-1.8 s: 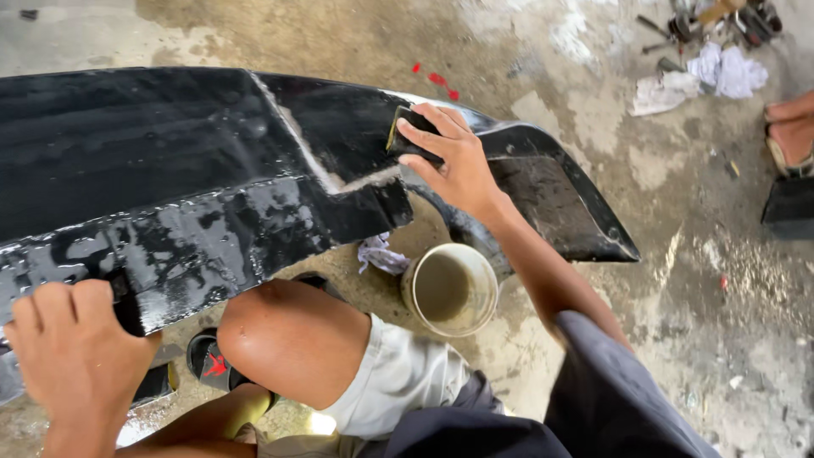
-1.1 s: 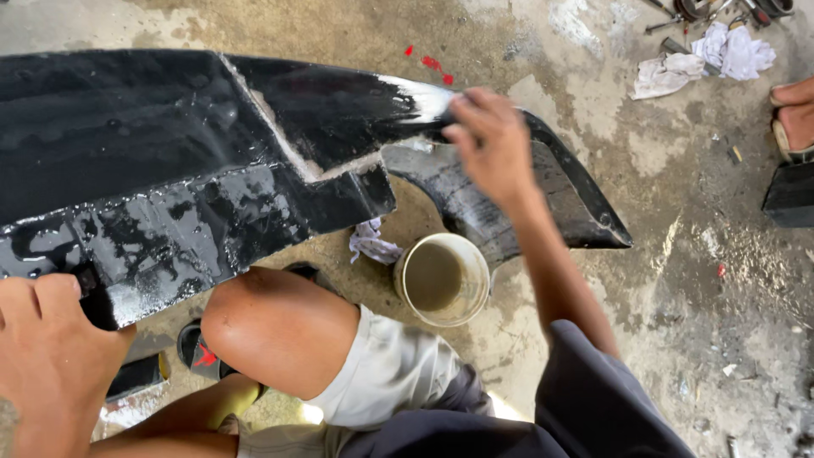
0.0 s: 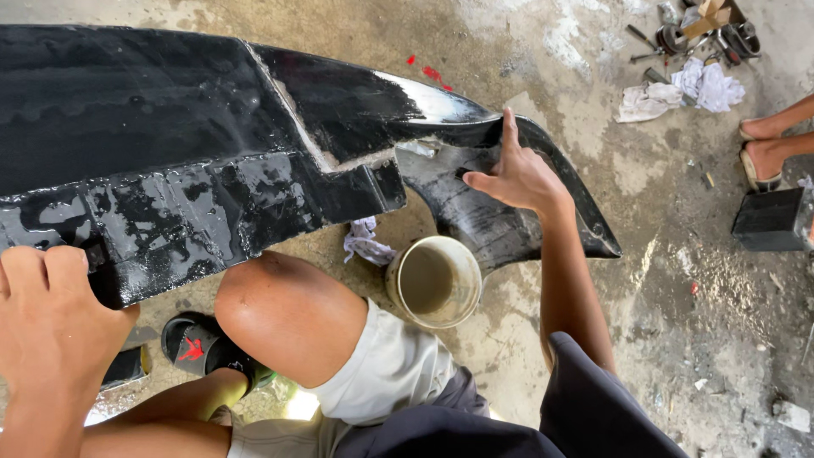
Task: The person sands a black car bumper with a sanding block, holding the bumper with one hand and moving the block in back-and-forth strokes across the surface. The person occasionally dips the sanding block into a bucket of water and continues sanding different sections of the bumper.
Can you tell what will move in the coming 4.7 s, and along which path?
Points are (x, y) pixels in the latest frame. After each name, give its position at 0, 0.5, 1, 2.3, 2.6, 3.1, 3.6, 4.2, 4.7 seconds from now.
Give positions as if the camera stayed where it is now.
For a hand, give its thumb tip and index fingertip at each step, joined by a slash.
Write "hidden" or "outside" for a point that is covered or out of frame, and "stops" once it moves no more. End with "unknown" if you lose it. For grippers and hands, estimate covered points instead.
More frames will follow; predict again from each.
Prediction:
black car bumper: (102, 146) (106, 142) (94, 149) (103, 155) (103, 158) (110, 154) (24, 178) outside outside
black and yellow sanding block: (499, 172) (504, 162) (427, 282) (545, 122) (543, 118) (563, 145) (526, 133) (379, 133) (368, 122)
left hand: (124, 283)/(77, 292) (119, 287)/(75, 293) (117, 300)/(70, 304) (135, 292)/(86, 297) (134, 291)/(86, 304) (139, 292)/(95, 301) (143, 294)/(102, 275) (134, 289)/(101, 273) (138, 283)/(111, 263)
right hand: (470, 181)/(521, 107) (487, 166)/(532, 112) (411, 291)/(423, 277) (530, 121)/(547, 126) (522, 111)/(537, 118) (547, 135)/(558, 136) (512, 130)/(520, 119) (398, 161)/(397, 143) (387, 146)/(381, 125)

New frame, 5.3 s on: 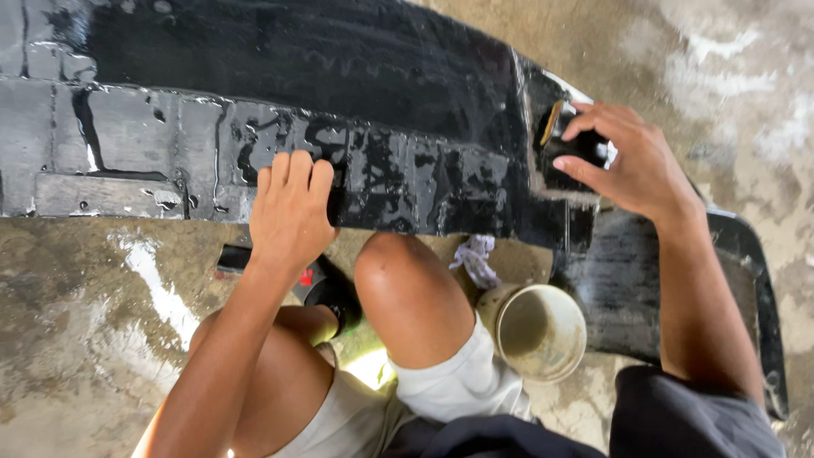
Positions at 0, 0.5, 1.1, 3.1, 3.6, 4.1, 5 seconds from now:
black car bumper: (140, 89) (96, 93) (76, 63) (138, 98) (147, 106) (189, 115) (281, 143)
black and yellow sanding block: (571, 137) (596, 93) (179, 25) (795, 345) hidden hidden (521, 316)
left hand: (319, 202)/(323, 181) (333, 192)/(340, 165) (342, 189)/(344, 162) outside unknown
right hand: (559, 167)/(569, 140) (566, 123)/(578, 87) (184, 72)/(156, 31) (769, 349)/outside (629, 177)/(615, 153) (716, 48)/(688, 33) (524, 301)/(528, 290)

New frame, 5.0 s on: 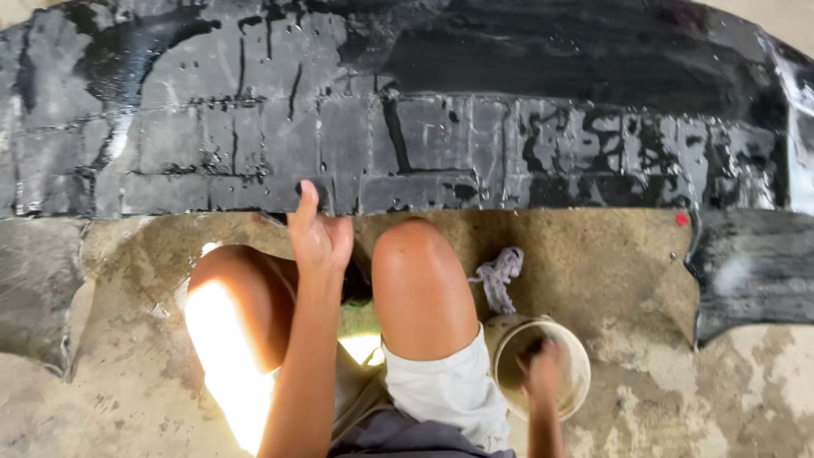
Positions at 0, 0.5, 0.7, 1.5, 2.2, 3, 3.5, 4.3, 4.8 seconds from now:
black car bumper: (362, 108) (360, 95) (365, 85) (472, 106) (473, 77) (477, 82) (461, 81) (456, 92) (470, 88)
black and yellow sanding block: (534, 350) (534, 323) (533, 312) (533, 270) (723, 222) outside outside outside outside
left hand: (306, 188)/(296, 159) (200, 177)/(225, 130) (206, 172)/(236, 130) (371, 188)/(379, 171) (351, 172)/(372, 156) (379, 182)/(393, 166) (385, 182)/(396, 164) (385, 183)/(394, 165) (400, 187)/(408, 171)
right hand: (542, 336)/(549, 327) (505, 267)/(501, 252) (486, 270)/(492, 247) (524, 266)/(541, 251) (734, 209)/(742, 198) outside outside (365, 17)/outside outside

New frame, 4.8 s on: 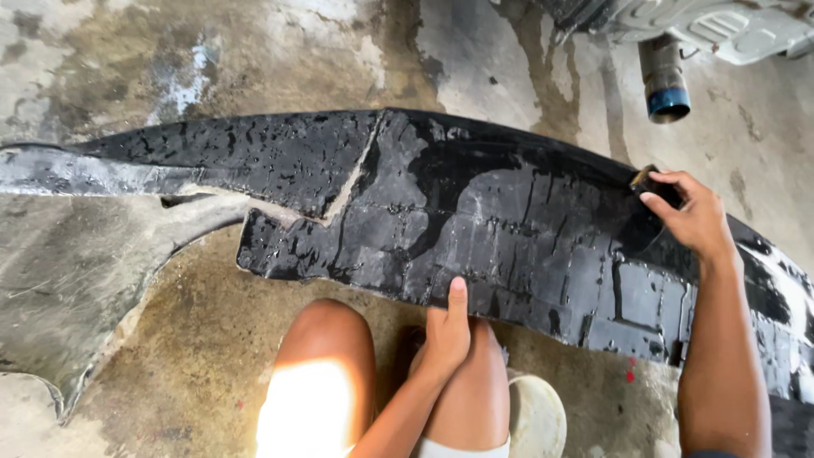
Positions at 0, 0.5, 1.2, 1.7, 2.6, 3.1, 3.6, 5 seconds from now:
black car bumper: (541, 229) (541, 235) (546, 212) (537, 237) (554, 243) (551, 231) stops
black and yellow sanding block: (656, 190) (712, 295) (678, 361) hidden hidden (469, 112) (568, 135) (565, 138)
left hand: (456, 284)/(456, 269) (475, 281)/(472, 263) (446, 246)/(443, 230) (446, 306)/(437, 281) (449, 311)/(442, 288) (450, 293)/(452, 279) (469, 304)/(475, 303) (463, 297)/(462, 283)
right hand: (638, 195)/(648, 170) (699, 301)/(698, 294) (715, 377)/(683, 348) (520, 357)/(517, 355) (725, 377)/(740, 376) (470, 131)/(469, 104) (571, 146)/(563, 130) (560, 158)/(554, 133)

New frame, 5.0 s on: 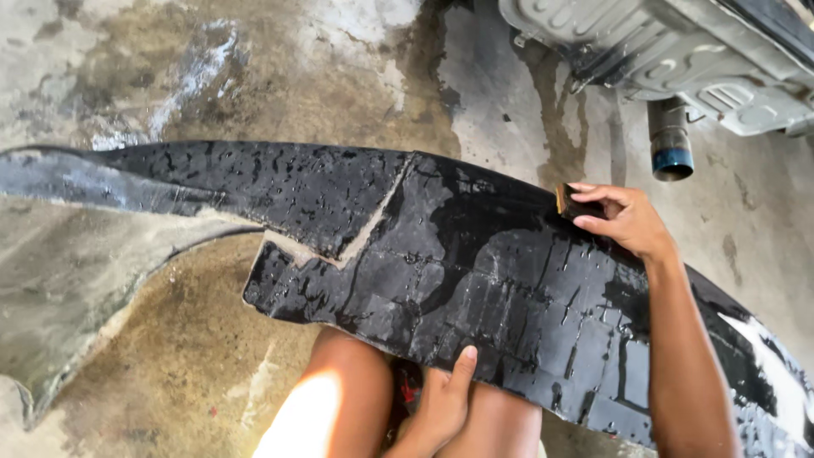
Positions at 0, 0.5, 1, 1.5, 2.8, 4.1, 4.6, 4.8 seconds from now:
black and yellow sanding block: (580, 204) (540, 184) (436, 151) (511, 175) (603, 216) (695, 278) (523, 201) (714, 356)
left hand: (468, 351)/(467, 334) (467, 353)/(474, 358) (461, 347)/(462, 327) (465, 351)/(466, 330) (478, 354)/(482, 336) (460, 347)/(460, 328) (453, 340)/(459, 325) (455, 342)/(462, 335)
right hand: (574, 222)/(570, 196) (541, 202)/(535, 178) (443, 171)/(435, 144) (508, 190)/(504, 164) (592, 233)/(593, 207) (672, 265)/(688, 259) (517, 214)/(524, 193) (691, 345)/(709, 340)

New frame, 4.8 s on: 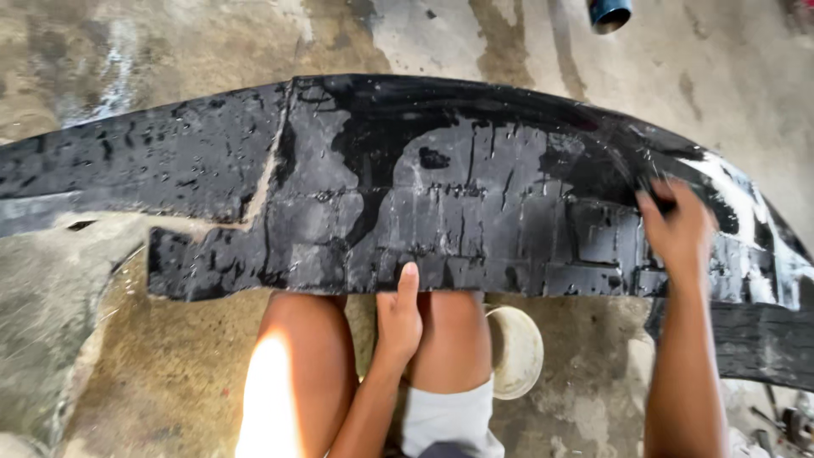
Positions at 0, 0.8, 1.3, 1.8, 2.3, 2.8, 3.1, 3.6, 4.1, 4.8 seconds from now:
black car bumper: (490, 191) (485, 190) (486, 198) (492, 191) (500, 197) (478, 234) (472, 243) (474, 243) (481, 244) (482, 242)
black and yellow sanding block: (661, 200) (468, 343) (548, 334) (667, 320) (659, 334) (484, 345) (470, 353) (480, 348) (491, 344) (505, 355)
left hand: (411, 268)/(420, 259) (368, 272)/(356, 242) (369, 280)/(351, 247) (382, 269)/(382, 250) (381, 276)/(375, 252) (354, 281)/(351, 259) (348, 288)/(335, 259) (345, 287)/(336, 260) (352, 289)/(347, 265) (357, 286)/(346, 258)
right hand: (638, 196)/(655, 186) (459, 338)/(475, 331) (449, 332)/(464, 324) (646, 323)/(654, 310) (668, 320)/(679, 315) (489, 327)/(494, 321) (466, 344)/(471, 340) (448, 341)/(466, 343) (501, 332)/(496, 324) (519, 338)/(505, 337)

